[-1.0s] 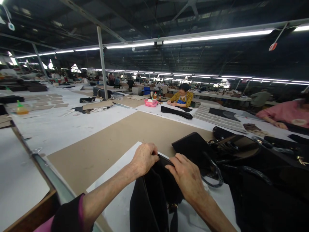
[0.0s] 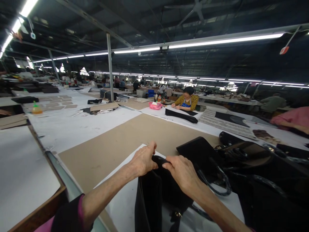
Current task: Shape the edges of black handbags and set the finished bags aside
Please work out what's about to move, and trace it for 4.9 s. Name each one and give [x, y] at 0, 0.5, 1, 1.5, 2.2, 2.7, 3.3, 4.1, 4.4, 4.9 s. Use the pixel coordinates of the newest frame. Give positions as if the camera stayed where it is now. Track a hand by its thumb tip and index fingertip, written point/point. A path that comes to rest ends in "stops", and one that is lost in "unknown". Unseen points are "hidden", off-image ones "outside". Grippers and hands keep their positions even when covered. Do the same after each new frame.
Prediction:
black handbag: [158, 192] [158, 192] [158, 192] [156, 196] [167, 204] [157, 200] [157, 196] [165, 201] [168, 201] [171, 203]
left hand: [156, 167]/[156, 154] [154, 163]/[159, 162] [155, 162]/[160, 161] [148, 163]/[150, 151] [137, 208]/[139, 191] [129, 198]/[135, 187] [127, 187]/[132, 184] [132, 175]/[139, 178] [139, 181]/[152, 180] [153, 182]/[158, 177]
right hand: [166, 164]/[167, 168] [165, 163]/[168, 170] [165, 162]/[165, 168] [156, 162]/[149, 160] [181, 174]/[180, 177] [175, 170]/[182, 176] [173, 171]/[179, 176] [184, 181]/[193, 188] [185, 182]/[196, 189] [186, 182]/[195, 190]

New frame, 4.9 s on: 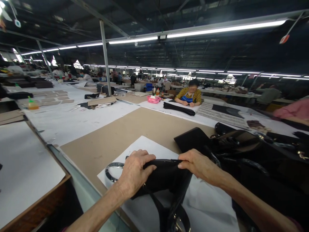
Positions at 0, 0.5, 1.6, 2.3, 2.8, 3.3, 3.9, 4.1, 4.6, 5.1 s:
black handbag: [168, 182] [169, 181] [166, 180] [164, 178] [161, 178] [160, 177] [166, 175] [167, 174] [170, 175] [168, 177]
left hand: [152, 166]/[157, 162] [158, 161]/[162, 160] [157, 155]/[157, 160] [158, 155]/[157, 161] [140, 165]/[137, 173] [140, 164]/[142, 162] [153, 156]/[161, 154] [158, 153]/[163, 154] [163, 154]/[166, 157] [162, 162]/[168, 167]
right hand: [181, 165]/[190, 170] [181, 165]/[191, 170] [166, 161]/[168, 157] [163, 156]/[169, 161] [160, 155]/[166, 158] [159, 154]/[165, 159] [174, 156]/[179, 162] [174, 154]/[178, 160] [175, 154]/[178, 160] [174, 154]/[176, 160]

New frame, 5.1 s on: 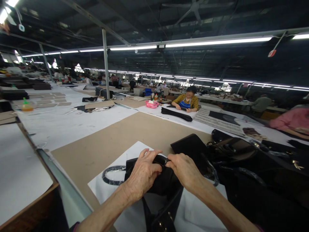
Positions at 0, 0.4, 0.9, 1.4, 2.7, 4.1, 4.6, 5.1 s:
black handbag: [162, 187] [162, 185] [162, 184] [161, 184] [156, 180] hidden [146, 174] [137, 183]
left hand: [156, 171]/[162, 176] [158, 161]/[162, 165] [157, 160]/[159, 163] [156, 160]/[158, 157] [149, 160]/[146, 165] [105, 172]/[108, 164] [113, 171]/[123, 158] [112, 168]/[125, 156]
right hand: [169, 163]/[170, 168] [167, 170]/[169, 165] [166, 161]/[170, 167] [165, 163]/[166, 165] [159, 158]/[164, 166] unknown

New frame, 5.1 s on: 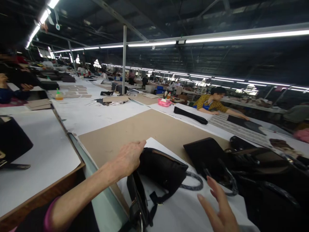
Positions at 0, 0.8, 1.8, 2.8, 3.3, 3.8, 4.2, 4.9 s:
black handbag: [157, 175] [159, 176] [158, 173] [154, 172] [154, 172] [157, 172] [158, 173] [150, 177]
left hand: [135, 158]/[145, 149] [154, 156]/[153, 160] [152, 153]/[153, 156] [151, 151]/[152, 153] [155, 154]/[159, 155] [155, 152]/[159, 156] [155, 154]/[160, 158] [150, 154]/[156, 151]
right hand: [202, 194]/[209, 179] [179, 165]/[176, 161] [173, 160]/[172, 163] [170, 154]/[167, 154] [170, 152]/[167, 156] [179, 163]/[178, 156] [180, 161]/[178, 164] [155, 154]/[156, 156]

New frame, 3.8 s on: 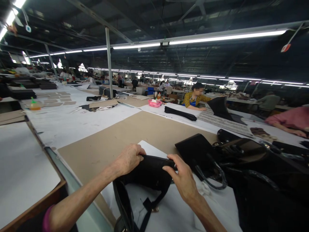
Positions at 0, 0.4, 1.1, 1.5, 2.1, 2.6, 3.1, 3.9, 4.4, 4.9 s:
black handbag: [144, 179] [145, 180] [137, 187] [149, 193] [164, 200] [167, 201] [164, 198] [163, 202] stops
left hand: [141, 158]/[146, 161] [141, 160]/[146, 164] [135, 161]/[142, 156] [133, 181]/[132, 150] [152, 173]/[155, 163] [156, 170]/[155, 169] [157, 167]/[153, 170] [145, 186]/[136, 156] [126, 189]/[131, 186] [126, 196]/[131, 187]
right hand: [167, 166]/[166, 158] [168, 163]/[166, 167] [142, 160]/[143, 162] [159, 164]/[163, 173] [174, 176]/[177, 179] [169, 172]/[172, 173] [163, 165]/[169, 169] [155, 165]/[158, 166] [170, 170]/[176, 178] [171, 174]/[178, 183]

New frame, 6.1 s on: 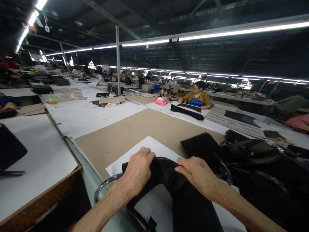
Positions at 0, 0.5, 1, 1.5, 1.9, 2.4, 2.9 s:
black handbag: [174, 190] [176, 191] [176, 191] [175, 189] [173, 190] [172, 190] [166, 183]
left hand: [145, 163]/[156, 162] [155, 164]/[158, 162] [160, 160]/[162, 160] [162, 159]/[162, 164] [163, 159]/[162, 165] [161, 161]/[164, 163] [147, 163]/[144, 170]
right hand: [177, 166]/[183, 174] [177, 166]/[184, 174] [176, 165]/[183, 173] [176, 165]/[181, 171] [171, 161]/[175, 166] [168, 160]/[169, 163] [160, 157]/[166, 163]

